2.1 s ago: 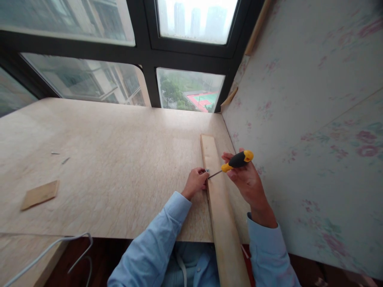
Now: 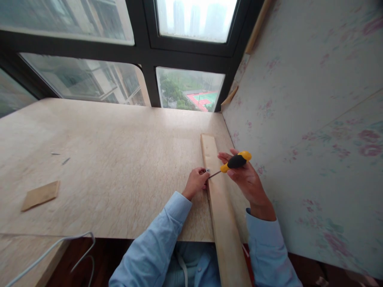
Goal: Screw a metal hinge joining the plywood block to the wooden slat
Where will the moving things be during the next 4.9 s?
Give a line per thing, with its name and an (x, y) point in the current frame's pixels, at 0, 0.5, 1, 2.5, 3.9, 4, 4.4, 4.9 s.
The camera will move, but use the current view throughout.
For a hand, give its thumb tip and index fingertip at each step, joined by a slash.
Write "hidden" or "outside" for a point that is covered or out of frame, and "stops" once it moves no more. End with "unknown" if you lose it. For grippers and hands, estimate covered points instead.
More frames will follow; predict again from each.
right hand: (229, 170)/(230, 152) (226, 170)/(228, 152) (223, 168)/(229, 151) (224, 170)/(228, 154) (219, 167)/(230, 162) (217, 166)/(229, 162) (220, 166)/(225, 163) (221, 167)/(223, 164)

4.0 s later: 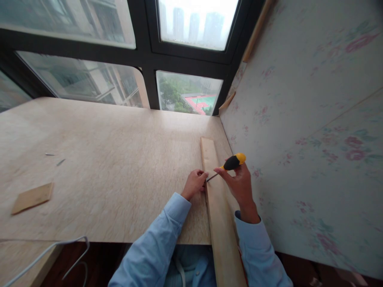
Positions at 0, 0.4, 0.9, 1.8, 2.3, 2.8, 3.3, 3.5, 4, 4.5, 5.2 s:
yellow and black screwdriver: (227, 166) (229, 167) (229, 167) (229, 168) (227, 167) (228, 169) (229, 168) (228, 169) (237, 165) (231, 174) (232, 176)
left hand: (208, 173)/(207, 176) (208, 173)/(207, 175) (208, 174)/(207, 175) (209, 174)/(208, 175) (208, 175)/(208, 175) (209, 175)/(208, 175) (210, 175)/(208, 175) (209, 175)/(208, 175) (209, 175)/(208, 175) (210, 178)/(209, 175) (210, 185)/(207, 176)
right hand: (216, 168)/(227, 164) (218, 168)/(223, 166) (219, 169)/(221, 166) (222, 171)/(229, 155) (217, 169)/(231, 159) (225, 174)/(230, 158) (221, 172)/(229, 157) (223, 174)/(228, 158) (230, 163)/(236, 162) (225, 175)/(228, 174) (207, 217)/(222, 191)

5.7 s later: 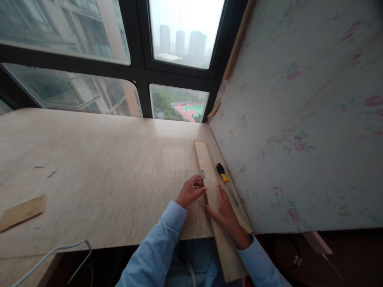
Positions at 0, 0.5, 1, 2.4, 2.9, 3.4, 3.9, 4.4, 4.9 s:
small plywood block: (23, 212) (23, 212) (23, 212) (85, 189) (172, 180) (193, 170) (191, 171) (194, 173) (195, 171)
left hand: (206, 190)/(204, 177) (202, 189)/(201, 183) (134, 183)/(136, 180) (101, 194)/(85, 180) (179, 189)/(173, 173) (198, 177)/(190, 164) (196, 179)/(190, 164) (198, 181)/(193, 166) (201, 179)/(196, 166)

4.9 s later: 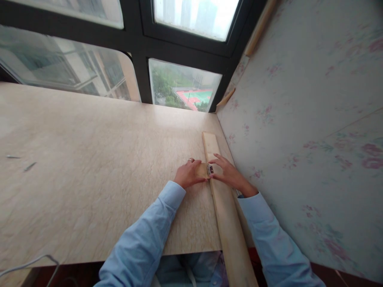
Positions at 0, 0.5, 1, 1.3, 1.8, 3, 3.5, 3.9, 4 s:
left hand: (207, 181)/(201, 164) (207, 181)/(202, 164) (205, 180)/(203, 160) (206, 180)/(203, 159) (208, 170)/(195, 155) (208, 169)/(196, 159) stops

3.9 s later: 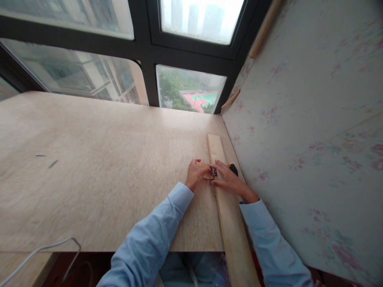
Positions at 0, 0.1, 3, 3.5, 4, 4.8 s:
small metal screw: (53, 163) (53, 163) hidden (152, 156) (196, 164) (213, 166)
right hand: (212, 182)/(209, 166) (212, 182)/(209, 166) (96, 170)/(98, 171) (155, 160)/(153, 154) (198, 168)/(195, 160) (217, 163)/(215, 162)

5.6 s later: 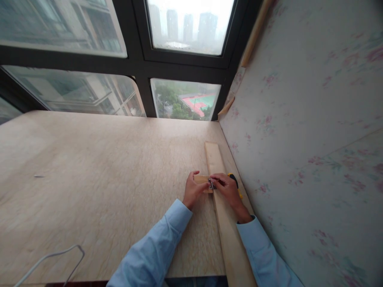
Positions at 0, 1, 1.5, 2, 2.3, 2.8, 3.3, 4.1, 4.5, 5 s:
yellow and black screwdriver: (236, 187) (236, 187) (236, 187) (236, 187) (236, 187) (236, 190) (236, 190) (245, 174) (240, 162) (234, 162)
right hand: (212, 179)/(209, 178) (214, 179)/(210, 178) (211, 179)/(212, 181) (213, 178)/(210, 178) (211, 179)/(211, 177) (231, 178)/(231, 172) (233, 185)/(230, 182) (252, 174)/(251, 159) (240, 166)/(243, 153) (235, 166)/(236, 155)

